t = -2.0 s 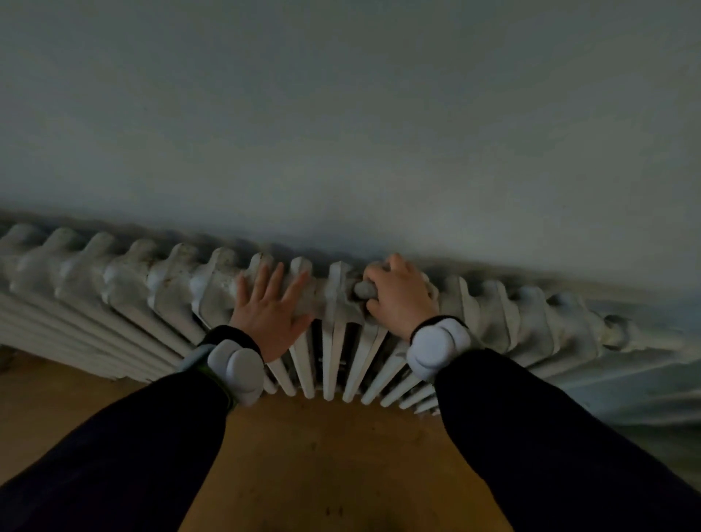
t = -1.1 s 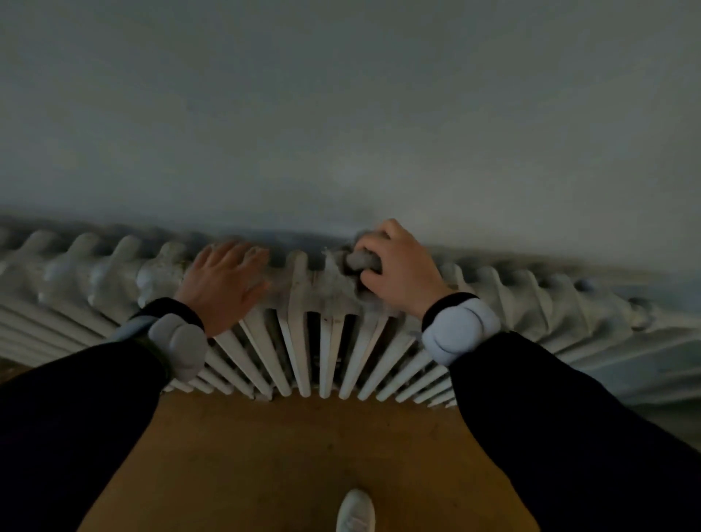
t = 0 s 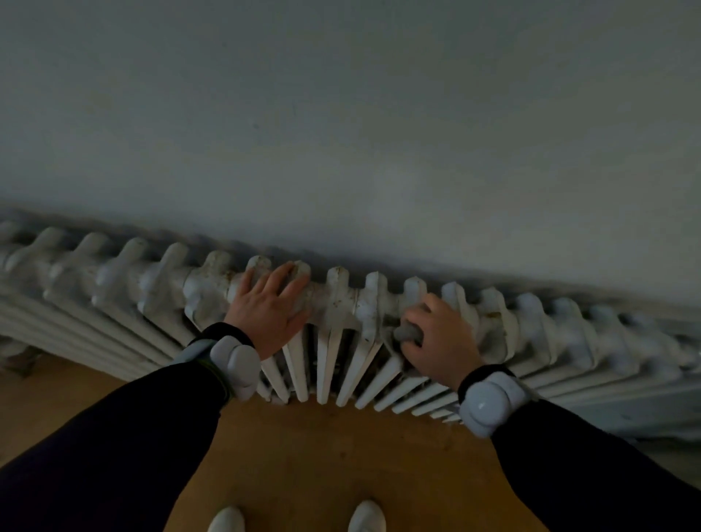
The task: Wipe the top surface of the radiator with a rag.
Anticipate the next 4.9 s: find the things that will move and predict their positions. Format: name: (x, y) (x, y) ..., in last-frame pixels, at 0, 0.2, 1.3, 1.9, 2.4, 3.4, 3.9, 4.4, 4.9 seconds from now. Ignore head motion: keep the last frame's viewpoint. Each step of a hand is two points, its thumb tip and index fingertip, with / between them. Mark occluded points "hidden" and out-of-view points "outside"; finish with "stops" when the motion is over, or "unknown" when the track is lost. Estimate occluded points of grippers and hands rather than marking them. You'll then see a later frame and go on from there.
gray rag: (405, 335) (402, 319) (347, 279) (324, 288) (312, 340) (265, 327) (235, 280) (218, 340) (203, 262)
left hand: (309, 308)/(302, 278) (305, 290)/(300, 271) (271, 274)/(269, 254) (246, 278)/(245, 260) (245, 282)/(246, 254) (223, 268)/(221, 236) (162, 277)/(167, 246) (160, 283)/(167, 249) (117, 269)/(127, 243)
right hand: (402, 335)/(408, 335) (397, 319)/(399, 314) (344, 284)/(347, 274) (323, 292)/(332, 278) (301, 340)/(314, 331) (256, 329)/(262, 314) (232, 286)/(243, 268) (206, 333)/(221, 324) (199, 265)/(213, 249)

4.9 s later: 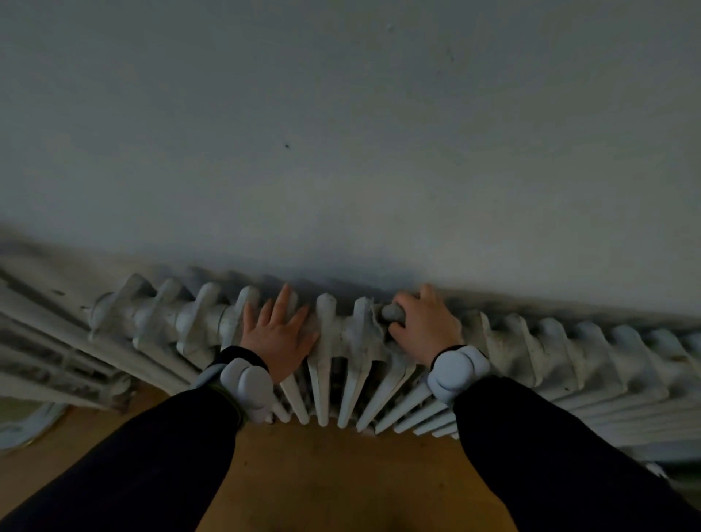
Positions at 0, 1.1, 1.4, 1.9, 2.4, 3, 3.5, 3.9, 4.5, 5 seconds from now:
gray rag: (391, 315) (345, 341) (349, 368) (316, 314) (306, 377) (271, 316) (248, 362) (232, 300) (213, 367) (179, 286)
left hand: (318, 326)/(309, 297) (280, 333)/(272, 298) (281, 334)/(272, 300) (255, 334)/(244, 289) (256, 344)/(241, 294) (190, 332)/(182, 296) (188, 326)/(185, 294) (172, 327)/(165, 282) (175, 332)/(162, 288) (143, 313)/(132, 273)
right hand: (391, 319)/(396, 301) (346, 345)/(351, 326) (344, 372)/(356, 362) (319, 317)/(321, 301) (300, 379)/(305, 365) (274, 322)/(277, 306) (244, 367)/(246, 351) (235, 305)/(237, 286) (212, 369)/(217, 352) (179, 295)/(182, 271)

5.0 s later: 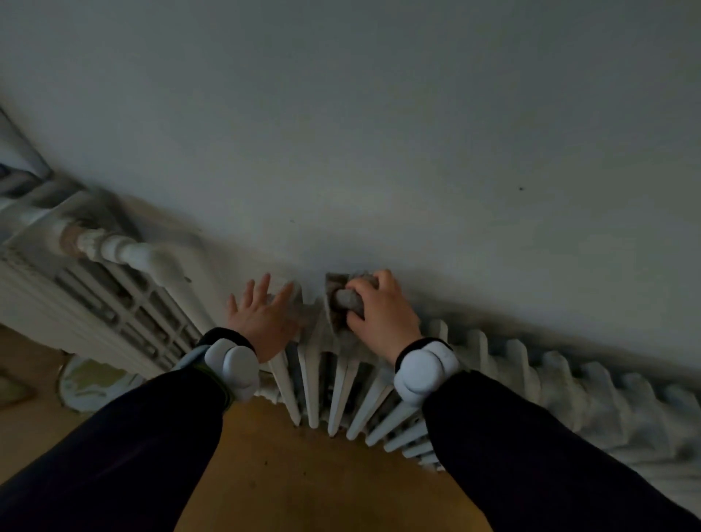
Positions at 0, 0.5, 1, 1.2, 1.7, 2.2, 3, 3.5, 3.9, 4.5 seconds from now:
gray rag: (345, 301) (333, 361) (320, 333) (319, 286) (306, 315) (293, 366) (239, 384) (328, 295) (477, 301) outside
left hand: (298, 319)/(290, 278) (300, 325)/(284, 283) (285, 316)/(276, 277) (275, 297)/(262, 272) (269, 314)/(256, 296) (262, 317)/(256, 298) (221, 292)/(218, 269) (269, 281)/(265, 246) (401, 280)/(391, 231) outside
right hand: (347, 309)/(347, 286) (340, 364)/(334, 342) (320, 344)/(315, 316) (321, 296)/(320, 270) (312, 318)/(310, 303) (300, 366)/(289, 350) (256, 379)/(240, 372) (331, 307)/(325, 280) (479, 318)/(476, 284) outside

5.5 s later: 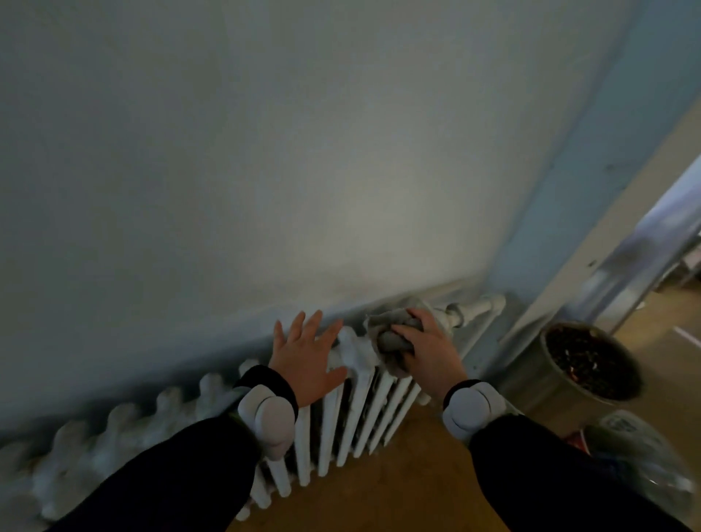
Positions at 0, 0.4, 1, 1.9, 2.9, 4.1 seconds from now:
gray rag: (393, 337) (416, 309) (445, 296) (469, 289) (471, 304) (479, 310)
left hand: (348, 364)/(340, 314) (384, 327)/(382, 283) (430, 292)/(419, 261) (476, 293)/(456, 292) (438, 288)/(441, 292) (473, 295)/(467, 298)
right hand: (398, 345)/(387, 327) (422, 314)/(411, 295) (454, 300)/(438, 288) (470, 297)/(468, 271) (476, 296)/(478, 294) (485, 292)/(492, 295)

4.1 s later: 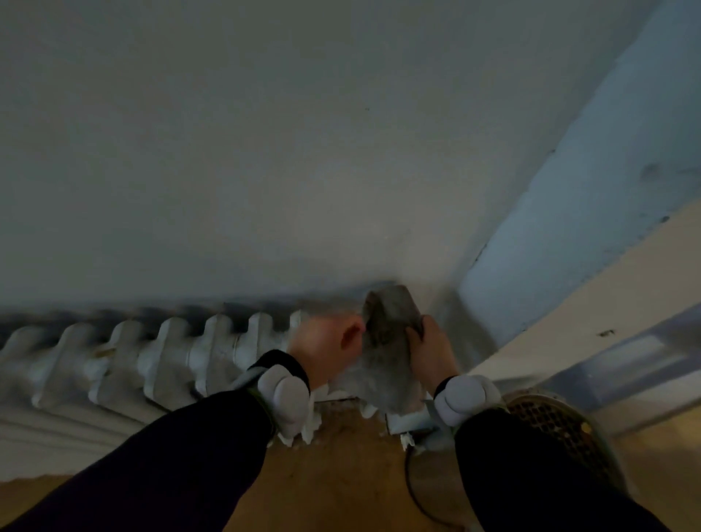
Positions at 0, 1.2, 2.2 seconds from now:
gray rag: (387, 349) (358, 353) (345, 350)
left hand: (358, 329)/(358, 330) (326, 356)/(335, 340) (251, 360)/(246, 316)
right hand: (406, 326)/(414, 334) (387, 351)/(388, 301) (338, 353)/(335, 322)

